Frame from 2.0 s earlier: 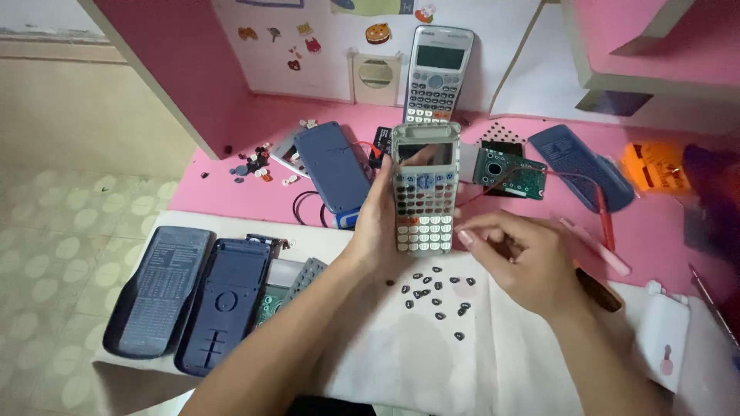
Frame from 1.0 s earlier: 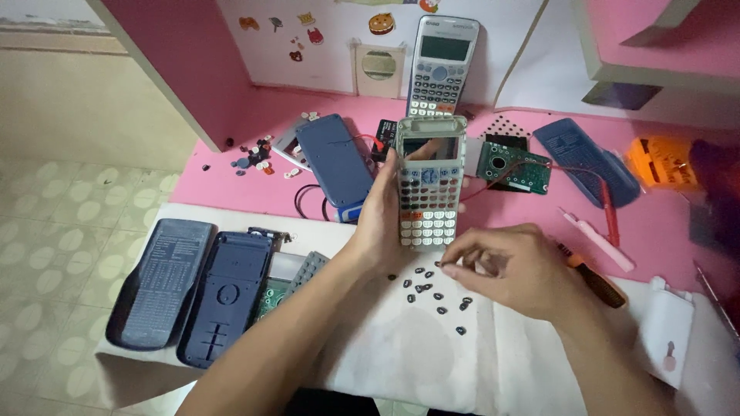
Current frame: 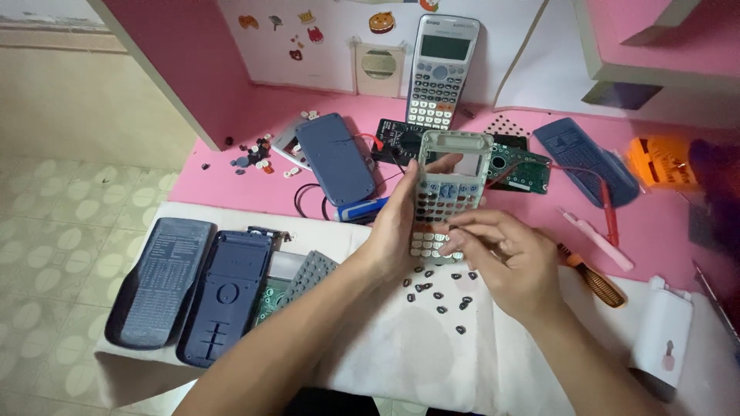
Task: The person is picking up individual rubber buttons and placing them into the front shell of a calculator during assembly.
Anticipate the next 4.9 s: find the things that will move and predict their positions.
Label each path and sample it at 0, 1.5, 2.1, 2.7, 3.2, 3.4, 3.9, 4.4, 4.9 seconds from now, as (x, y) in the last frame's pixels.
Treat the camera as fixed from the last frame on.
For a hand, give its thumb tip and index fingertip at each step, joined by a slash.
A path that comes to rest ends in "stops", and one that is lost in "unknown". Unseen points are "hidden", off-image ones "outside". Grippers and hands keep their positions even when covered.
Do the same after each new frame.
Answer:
left hand: (410, 163)/(449, 153) (427, 166)/(463, 155) (433, 171)/(472, 156) (434, 169)/(469, 156) (432, 171)/(474, 156) (420, 164)/(463, 149) (416, 165)/(460, 153) stops
right hand: (453, 234)/(448, 221) (446, 221)/(455, 215) (445, 220)/(462, 210) (448, 222)/(466, 215) (448, 218)/(464, 214) (452, 216)/(462, 211) (441, 226)/(437, 223) stops

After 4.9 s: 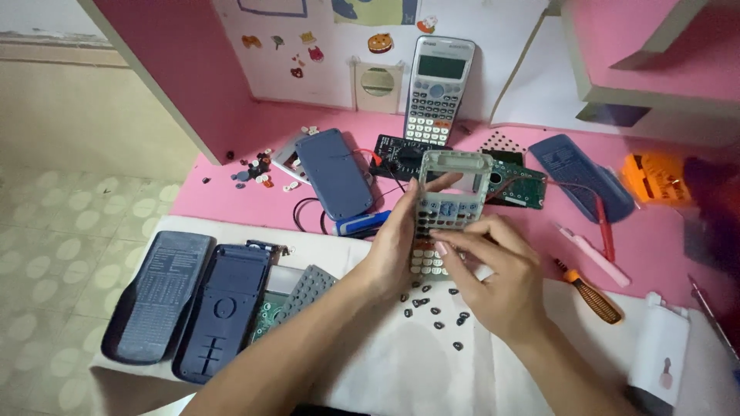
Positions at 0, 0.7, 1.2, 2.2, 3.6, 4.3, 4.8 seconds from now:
calculator front shell: (447, 215) (426, 196) (428, 198) (445, 209) (460, 230) (417, 197) (421, 200)
small black button: (468, 287) (468, 287) (472, 292) hidden hidden (438, 297) (436, 303)
left hand: (413, 180)/(455, 168) (385, 165)/(435, 153) (395, 169)/(439, 155) (411, 183)/(458, 171) (432, 193)/(476, 187) (379, 164)/(428, 151) (384, 165)/(435, 155)
right hand: (439, 244)/(434, 239) (517, 224)/(474, 241) (472, 300)/(463, 297) (452, 243)/(456, 227) (448, 241)/(454, 232) (453, 301)/(444, 290) (442, 302)/(439, 297)

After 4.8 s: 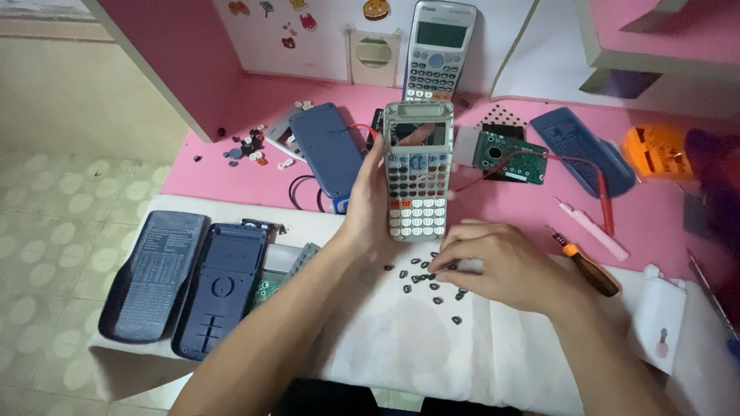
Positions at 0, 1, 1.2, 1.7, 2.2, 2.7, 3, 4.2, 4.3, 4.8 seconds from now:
calculator front shell: (417, 172) (442, 187) (455, 198) (455, 202) (448, 196) (447, 192) (434, 181) (412, 169) (413, 170) (418, 171)
left hand: (379, 135)/(432, 125) (400, 155)/(446, 146) (422, 160)/(466, 149) (426, 167)/(469, 160) (412, 161)/(455, 151) (413, 161)/(453, 145) (403, 147)/(452, 140) (374, 131)/(427, 122) (376, 131)/(431, 124) (381, 135)/(433, 128)
right hand: (438, 276)/(436, 271) (454, 219)/(456, 211) (453, 209)/(450, 206) (450, 211)/(446, 208) (443, 214)/(442, 211) (437, 217)/(438, 205) (459, 210)/(454, 199) (454, 218)/(458, 237) (460, 237)/(460, 243) (462, 272)/(455, 262)

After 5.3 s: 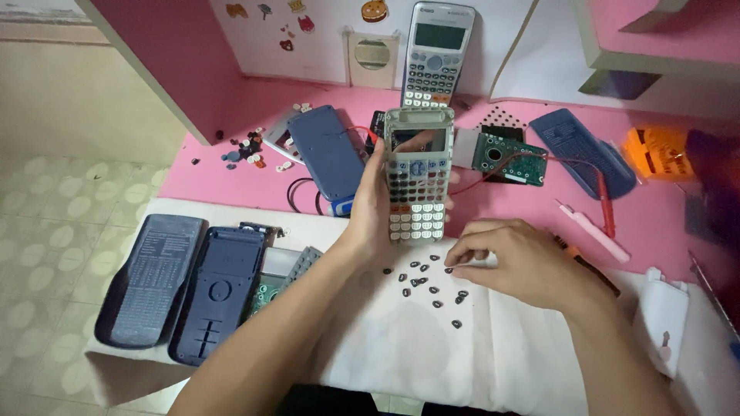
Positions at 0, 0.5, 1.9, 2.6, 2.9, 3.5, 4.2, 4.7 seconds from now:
calculator front shell: (417, 176) (417, 173) (445, 196) (447, 201) (444, 202) (443, 198) (420, 180) (416, 177)
left hand: (381, 140)/(435, 132) (380, 140)/(433, 131) (413, 157)/(462, 152) (413, 161)/(466, 153) (412, 158)/(462, 154) (413, 159)/(464, 153) (381, 139)/(441, 134) (378, 139)/(436, 131)
right hand: (458, 274)/(453, 269) (460, 333)/(459, 323) (448, 212)/(444, 205) (449, 206)/(449, 201) (449, 210)/(447, 206) (443, 213)/(440, 210) (494, 203)/(486, 212) (459, 258)/(453, 260)

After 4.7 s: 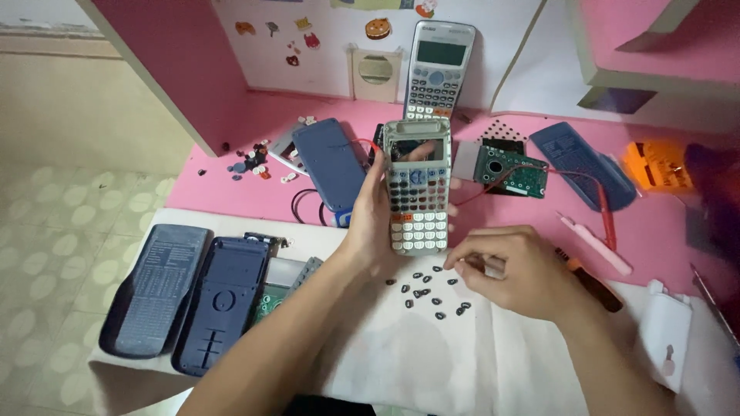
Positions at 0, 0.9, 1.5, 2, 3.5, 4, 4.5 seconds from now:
calculator front shell: (419, 187) (420, 188) (426, 191) (437, 200) (440, 207) (440, 205) (424, 190)
left hand: (381, 150)/(437, 143) (384, 152)/(439, 144) (389, 153)/(444, 149) (403, 159)/(458, 155) (409, 167)/(456, 161) (410, 164)/(457, 159) (387, 150)/(451, 144)
right hand: (461, 267)/(455, 269) (409, 293)/(399, 286) (445, 241)/(435, 230) (445, 228)/(446, 222) (441, 226)/(439, 225) (445, 228)/(441, 223) (461, 220)/(461, 215)

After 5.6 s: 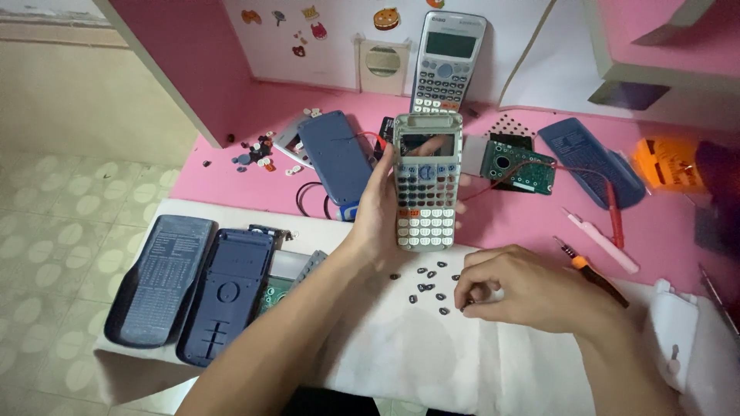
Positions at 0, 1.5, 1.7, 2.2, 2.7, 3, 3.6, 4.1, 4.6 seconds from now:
calculator front shell: (427, 181) (437, 190) (441, 194) (451, 201) (455, 204) (454, 203) (447, 198) (429, 181) (431, 182)
small black button: (464, 307) (448, 249) hidden hidden hidden hidden hidden hidden hidden
left hand: (393, 145)/(448, 138) (398, 150)/(459, 143) (406, 155)/(464, 147) (419, 166)/(463, 158) (425, 165)/(471, 160) (422, 167)/(467, 158) (413, 159)/(460, 155) (390, 147)/(443, 136) (398, 148)/(448, 140)
right hand: (467, 314)/(464, 313) (450, 256)/(447, 248) (453, 251)/(454, 236) (453, 226)/(449, 223) (449, 226)/(451, 227) (451, 229)/(452, 227) (459, 223)/(461, 219) (419, 277)/(412, 271) (398, 278)/(393, 277)

